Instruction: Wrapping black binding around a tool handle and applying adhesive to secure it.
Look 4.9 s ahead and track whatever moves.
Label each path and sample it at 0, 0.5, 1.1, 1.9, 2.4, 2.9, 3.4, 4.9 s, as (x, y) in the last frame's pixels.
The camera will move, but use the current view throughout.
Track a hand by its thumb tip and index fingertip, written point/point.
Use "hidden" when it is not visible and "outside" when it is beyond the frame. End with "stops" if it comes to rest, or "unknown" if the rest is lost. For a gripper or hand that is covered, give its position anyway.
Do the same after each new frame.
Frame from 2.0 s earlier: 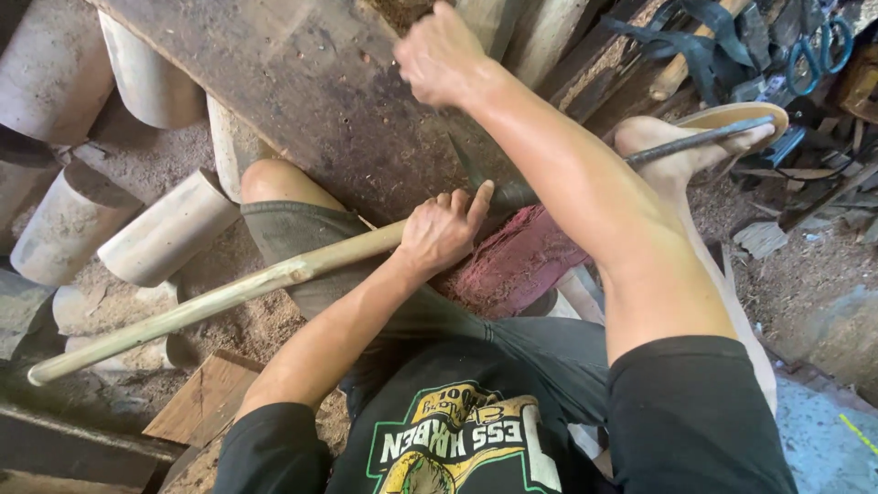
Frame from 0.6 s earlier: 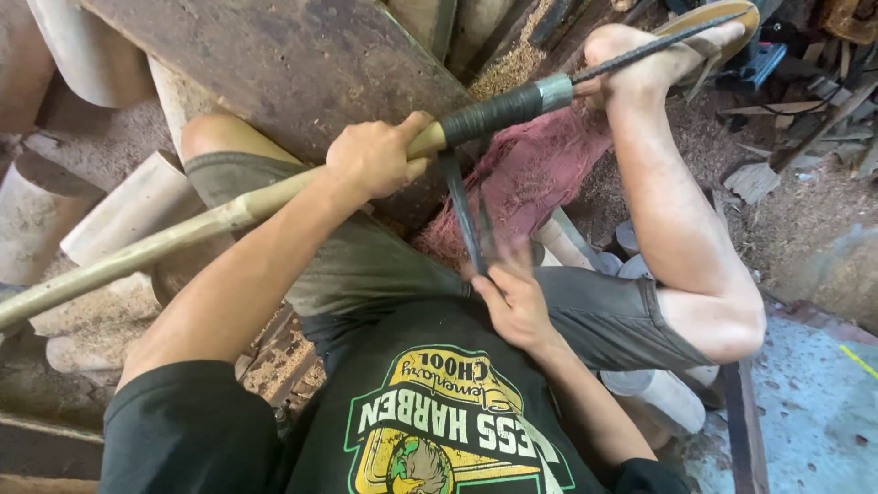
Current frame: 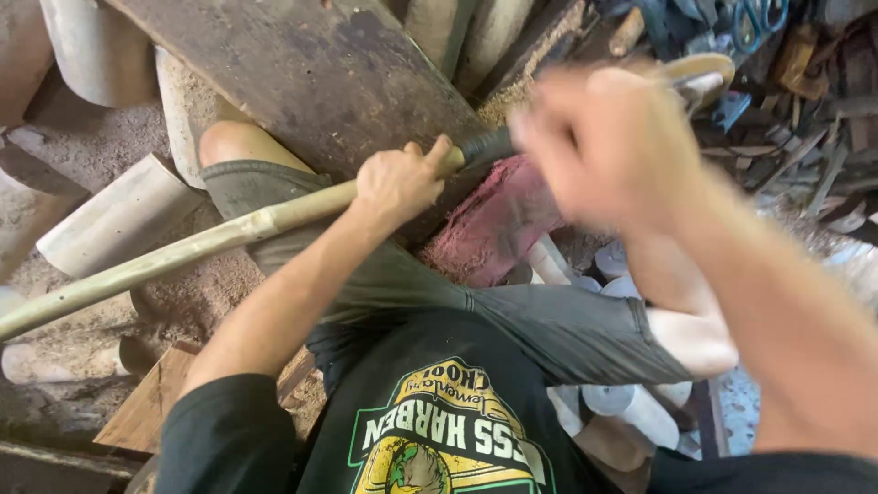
black rubber binding strip: (487, 144) (429, 125) (451, 140) (457, 205) (480, 189) (420, 111) (441, 139) (464, 196)
left hand: (438, 181)/(442, 139) (423, 179)/(440, 130) (427, 179)/(446, 127) (431, 186)/(436, 151) (435, 179)/(432, 148) (432, 177)/(428, 125) (429, 177)/(441, 130) (423, 185)/(433, 137)
right hand: (510, 137)/(544, 156) (356, 22)/(378, 9) (495, 157)/(494, 151) (464, 255)/(460, 270) (526, 253)/(537, 260) (379, 50)/(396, 50) (488, 102)/(481, 88) (490, 238)/(518, 251)

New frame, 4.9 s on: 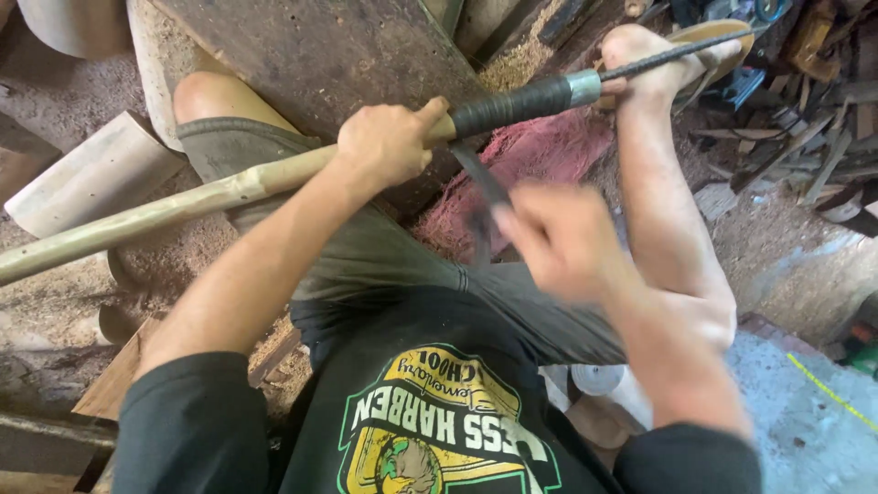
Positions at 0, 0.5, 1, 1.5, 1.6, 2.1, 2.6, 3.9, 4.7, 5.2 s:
black rubber binding strip: (475, 167) (434, 83) (429, 92) (464, 128) (462, 126) (453, 181) (463, 115) (430, 83) (450, 132) (448, 183)
left hand: (427, 156)/(441, 106) (420, 144)/(431, 97) (415, 152)/(447, 100) (429, 155)/(455, 110) (428, 155)/(453, 112) (424, 157)/(431, 127) (428, 156)/(426, 115) (417, 145)/(439, 94) (424, 157)/(443, 117) (425, 157)/(418, 125)
right hand: (499, 215)/(527, 230) (400, 14)/(416, 21) (412, 59)/(417, 47) (441, 152)/(448, 112) (437, 157)/(438, 149) (463, 248)/(462, 263) (467, 106)/(492, 126) (402, 23)/(418, 25) (438, 154)/(436, 122) (460, 243)/(454, 254)

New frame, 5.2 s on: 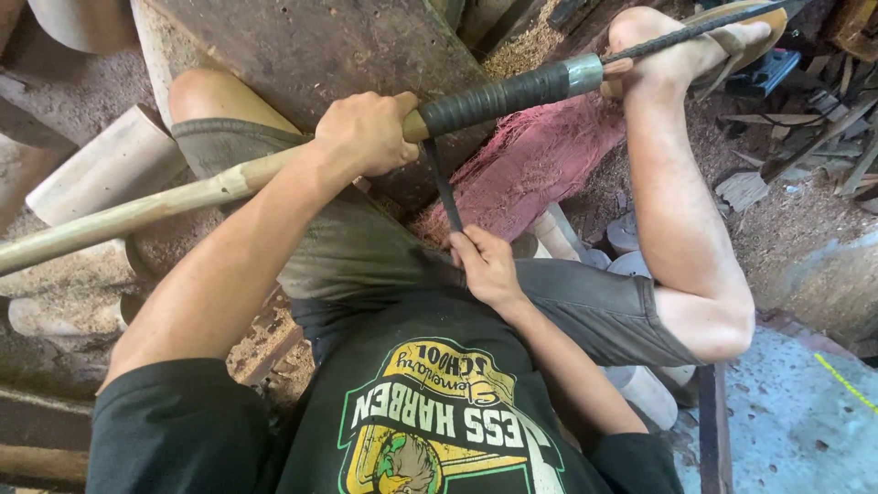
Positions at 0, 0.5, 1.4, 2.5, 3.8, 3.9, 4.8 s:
long wooden-handled tool with metal blade: (354, 144) (352, 142) (342, 152) (342, 148) (347, 143) (347, 142) (337, 154)
black rubber binding strip: (440, 176) (453, 185) (517, 54) (424, 114) (441, 185) (445, 187) (395, 84)
left hand: (412, 151)/(405, 118) (408, 149)/(410, 115) (407, 138)/(398, 136) (402, 147)/(404, 99) (402, 149)/(409, 122) (401, 148)/(410, 120) (410, 145)/(392, 118)
right hand: (455, 237)/(449, 249) (481, 254)/(476, 263) (368, 81)/(388, 85) (459, 74)/(463, 74) (466, 256)/(464, 269) (480, 270)/(479, 284) outside/(373, 22)

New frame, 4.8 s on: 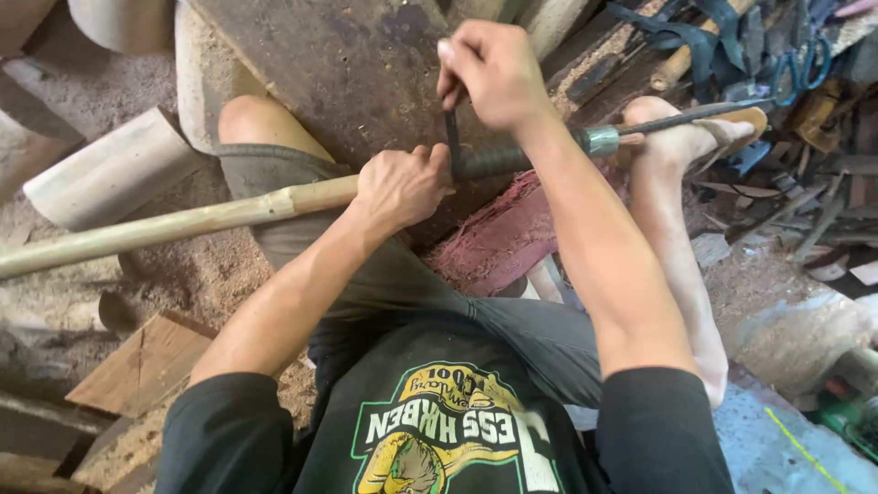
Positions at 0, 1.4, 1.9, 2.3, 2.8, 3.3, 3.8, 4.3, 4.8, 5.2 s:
black rubber binding strip: (453, 140) (447, 195) (465, 218) (464, 164) (449, 143) (461, 161) (450, 168) (450, 184) (549, 150) (477, 160)
left hand: (445, 187)/(432, 161) (439, 193)/(449, 161) (438, 190)/(440, 158) (435, 182)/(430, 160) (437, 182)/(447, 144) (442, 184)/(443, 148) (430, 182)/(447, 156) (423, 186)/(437, 153) (445, 185)/(449, 147) (445, 185)/(447, 149)
right hand: (439, 58)/(444, 86) (444, 216)/(438, 228) (469, 269)/(481, 279) (457, 140)/(468, 153) (434, 107)/(446, 128) (492, 176)/(493, 173) (434, 186)/(427, 191) (446, 210)/(447, 227) (457, 168)/(462, 177) (462, 191)/(456, 149)

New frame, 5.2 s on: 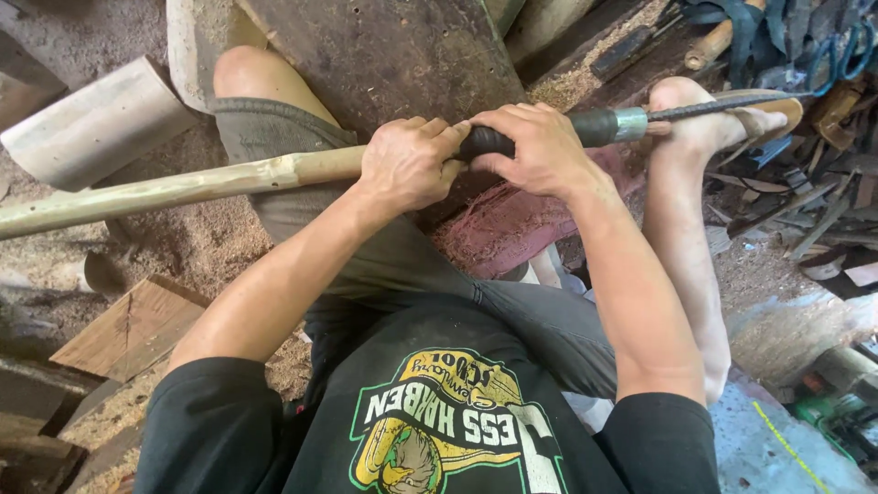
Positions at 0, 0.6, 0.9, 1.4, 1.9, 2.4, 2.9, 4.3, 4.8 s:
long wooden-handled tool with metal blade: (387, 156) (392, 144) (395, 118) (409, 120) (372, 84) (377, 66) outside (387, 140) (389, 141)
black rubber binding strip: (494, 139) (548, 152) (581, 147) (622, 139) (576, 104) (526, 86) (601, 12) (548, 159) (547, 157)
left hand: (458, 164)/(463, 125) (448, 166)/(446, 129) (460, 152)/(462, 114) (468, 144)/(479, 113) (454, 118)/(461, 57) (450, 96)/(439, 54) (479, 49)/outside (457, 181)/(535, 86) (464, 183)/(513, 82)
right hand: (476, 172)/(472, 125) (469, 166)/(483, 132) (480, 149)/(495, 114) (492, 144)/(502, 108) outside outside unknown

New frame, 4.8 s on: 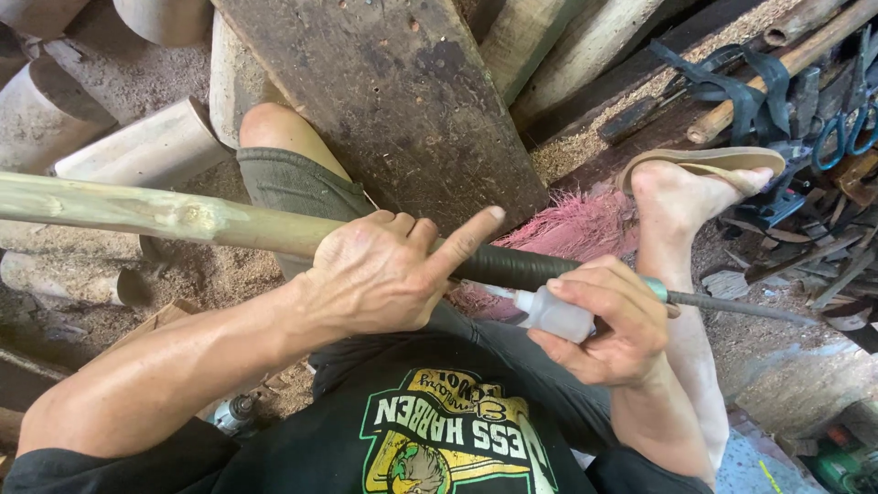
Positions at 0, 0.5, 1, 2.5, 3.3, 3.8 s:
long wooden-handled tool with metal blade: (377, 247) (375, 244) (372, 245) (354, 228) (371, 208) (368, 210)
black rubber binding strip: (521, 269) (521, 263) (518, 268) (502, 240) (500, 222) (497, 221)
small translucent glue bottle: (556, 313) (551, 308) (553, 310) (459, 92) (449, 96) (449, 96)
left hand: (446, 282)/(491, 203) (444, 280)/(439, 238) (445, 285)/(444, 239) (420, 256)/(413, 216) (429, 235)/(421, 199) (423, 232)/(418, 204)
right hand: (529, 325)/(556, 284) (525, 317)/(551, 281) (528, 321)/(552, 281) (455, 112)/(453, 60) (432, 249)/(460, 194) (436, 233)/(457, 201)

